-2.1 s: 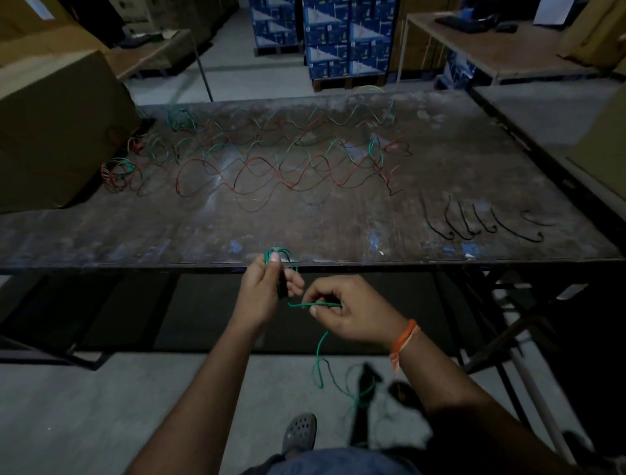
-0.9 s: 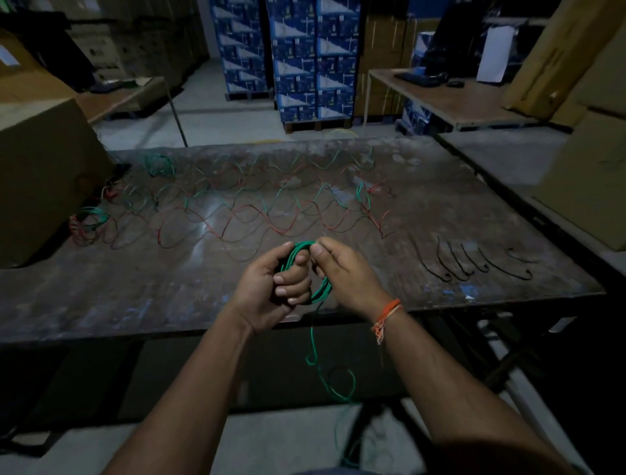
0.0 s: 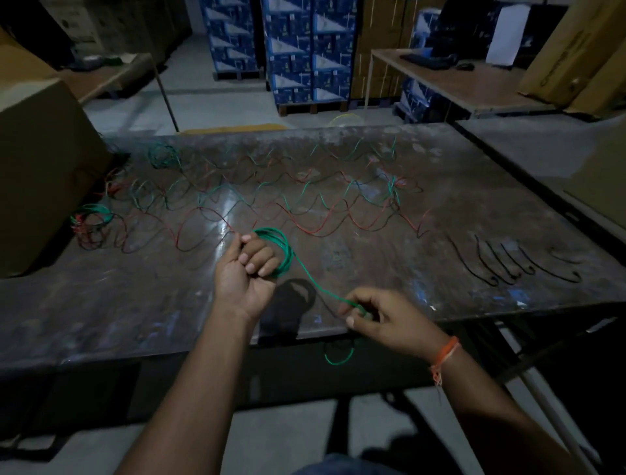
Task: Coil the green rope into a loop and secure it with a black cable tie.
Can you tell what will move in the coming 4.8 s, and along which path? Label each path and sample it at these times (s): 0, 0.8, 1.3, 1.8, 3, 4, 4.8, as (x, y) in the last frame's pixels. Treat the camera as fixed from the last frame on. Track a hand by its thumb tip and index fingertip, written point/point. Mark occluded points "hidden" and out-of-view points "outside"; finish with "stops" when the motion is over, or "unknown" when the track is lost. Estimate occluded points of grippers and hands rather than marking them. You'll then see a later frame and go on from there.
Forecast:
green rope: (276, 250) (330, 271) (307, 275) (359, 358) (373, 368) (416, 409) (415, 412)
left hand: (247, 233)/(249, 239) (318, 243)/(326, 268) (288, 253)/(286, 271) (363, 350)/(362, 372) (354, 354)/(365, 373) (397, 375)/(402, 400) (386, 375)/(403, 403)
right hand: (348, 318)/(341, 314) (334, 250)/(333, 248) (355, 315)/(365, 326) (402, 391)/(391, 399) (430, 405)/(435, 415) (440, 427)/(443, 422) (407, 381)/(409, 369)

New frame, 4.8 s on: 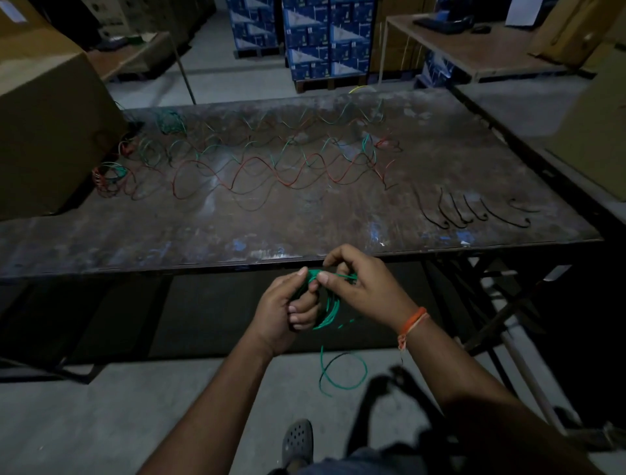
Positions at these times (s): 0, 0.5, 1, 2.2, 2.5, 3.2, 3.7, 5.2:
green rope: (326, 297) (305, 257) (268, 247) (294, 279) (310, 286) (312, 286) (310, 268) (327, 203)
left hand: (306, 270)/(314, 288) (294, 228)/(294, 245) (257, 222)/(246, 239) (281, 251)/(273, 270) (288, 265)/(295, 281) (307, 270)/(314, 281) (303, 250)/(318, 275) (318, 183)/(321, 190)
right hand: (321, 274)/(327, 269) (306, 234)/(305, 248) (314, 222)/(308, 218) (373, 252)/(375, 257) (368, 286)/(360, 291) (338, 332)/(341, 327) (321, 257)/(323, 255) (338, 180)/(332, 203)

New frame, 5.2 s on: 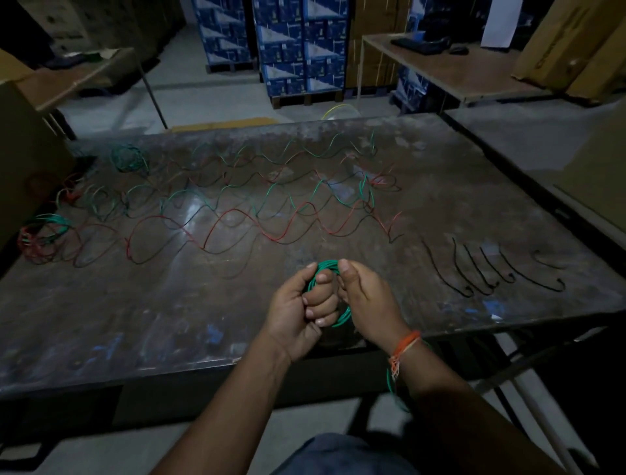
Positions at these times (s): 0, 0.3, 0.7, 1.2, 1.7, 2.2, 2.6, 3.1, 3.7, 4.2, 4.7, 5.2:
green rope: (331, 292) (360, 268) (311, 248) (311, 242) (288, 256) (241, 246) (236, 240) (253, 244) (304, 255) (389, 256) (417, 270) (419, 269)
left hand: (317, 266)/(322, 280) (345, 244)/(354, 256) (282, 236)/(288, 243) (306, 222)/(316, 252) (268, 231)/(271, 250) (225, 227)/(232, 234) (234, 233)/(244, 250) (252, 249)/(270, 248) (292, 244)/(297, 252) (379, 228)/(376, 236) (403, 245)/(401, 252) (405, 242)/(401, 252)
right hand: (342, 259)/(335, 284) (366, 239)/(362, 265) (371, 277)/(368, 269) (334, 243)/(325, 240) (310, 232)/(307, 225) (260, 298)/(258, 297) (237, 268)/(239, 273) (265, 244)/(268, 263) (313, 238)/(306, 225) (396, 237)/(392, 223) (423, 254)/(415, 243) (430, 255)/(441, 264)

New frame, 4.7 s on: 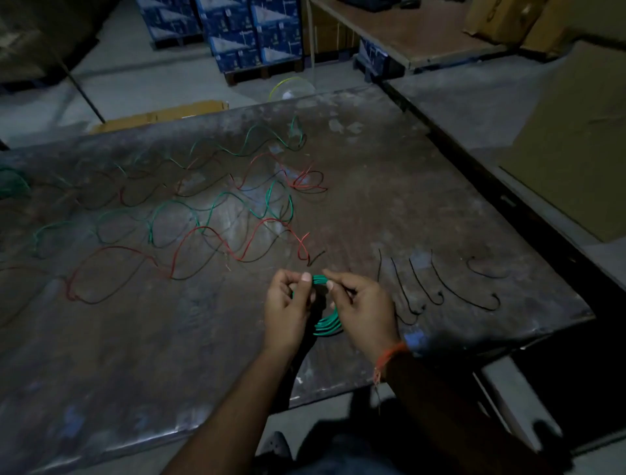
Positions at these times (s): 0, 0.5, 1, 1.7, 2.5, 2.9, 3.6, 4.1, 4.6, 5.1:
green rope: (325, 306) (326, 304) (326, 305) (319, 305) (325, 304) (327, 306) (324, 311) (327, 325) stops
black cable tie: hidden hidden (368, 253) (308, 271) (338, 285) (335, 269) (316, 272) stops
left hand: (307, 275)/(304, 285) (308, 273)/(306, 285) (304, 275)/(305, 285) (299, 279)/(298, 269) (304, 277)/(309, 289) (305, 271)/(309, 290) (307, 273)/(315, 286) (315, 273)/(318, 292) (315, 273)/(319, 290) (313, 275)/(323, 285)
right hand: (333, 284)/(324, 270) (347, 278)/(359, 289) (368, 260)/(364, 265) (329, 302)/(322, 295) (333, 295)/(325, 286) (335, 278)/(337, 265) (327, 278)/(322, 276) (318, 271)/(317, 277) (317, 273)/(320, 276) (316, 271)/(322, 280)

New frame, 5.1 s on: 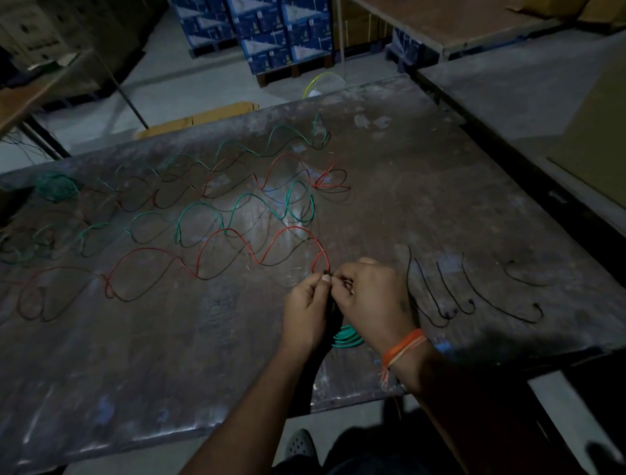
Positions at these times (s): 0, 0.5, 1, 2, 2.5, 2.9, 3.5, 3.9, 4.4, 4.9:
green rope: (344, 331) (349, 336) (352, 337) (356, 328) (356, 328) (356, 323) (359, 331) (363, 314) (422, 242) (487, 198)
black cable tie: (330, 275) (333, 277) (333, 278) (350, 262) (341, 268) (345, 253) (346, 241) (345, 227) (395, 192) (468, 160)
left hand: (330, 278)/(340, 289) (334, 279)/(341, 296) (335, 280)/(344, 291) (341, 286)/(350, 285) (345, 287)/(344, 300) (346, 285)/(336, 308) (347, 286)/(360, 289) (346, 266)/(353, 283) (412, 207)/(419, 221) (473, 186)/(468, 174)
right hand: (332, 275)/(339, 284) (334, 272)/(338, 276) (336, 280)/(337, 281) (353, 218)/(351, 230) (349, 223)/(346, 231) (359, 195)/(355, 199) (337, 262)/(345, 277) (337, 243)/(345, 259) (431, 231)/(426, 209) (505, 181)/(501, 178)

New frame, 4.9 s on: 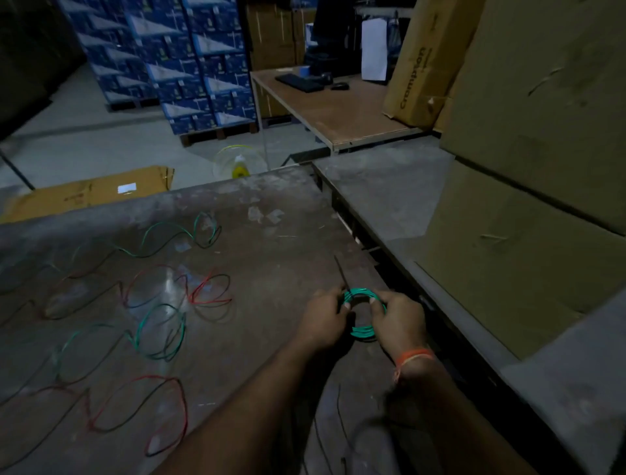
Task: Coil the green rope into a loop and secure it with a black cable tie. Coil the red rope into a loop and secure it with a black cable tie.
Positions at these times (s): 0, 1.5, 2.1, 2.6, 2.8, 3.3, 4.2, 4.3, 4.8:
green rope: (362, 313) hidden hidden hidden hidden hidden hidden hidden outside
black cable tie: (342, 274) hidden hidden hidden hidden hidden hidden hidden outside
red rope: (93, 402) (93, 402) (89, 392) (93, 427) outside outside outside outside (125, 384)
left hand: (347, 303)/(344, 286) outside outside outside outside outside outside outside unknown
right hand: (374, 297)/(373, 290) (31, 433)/(93, 419) outside outside outside outside outside outside outside

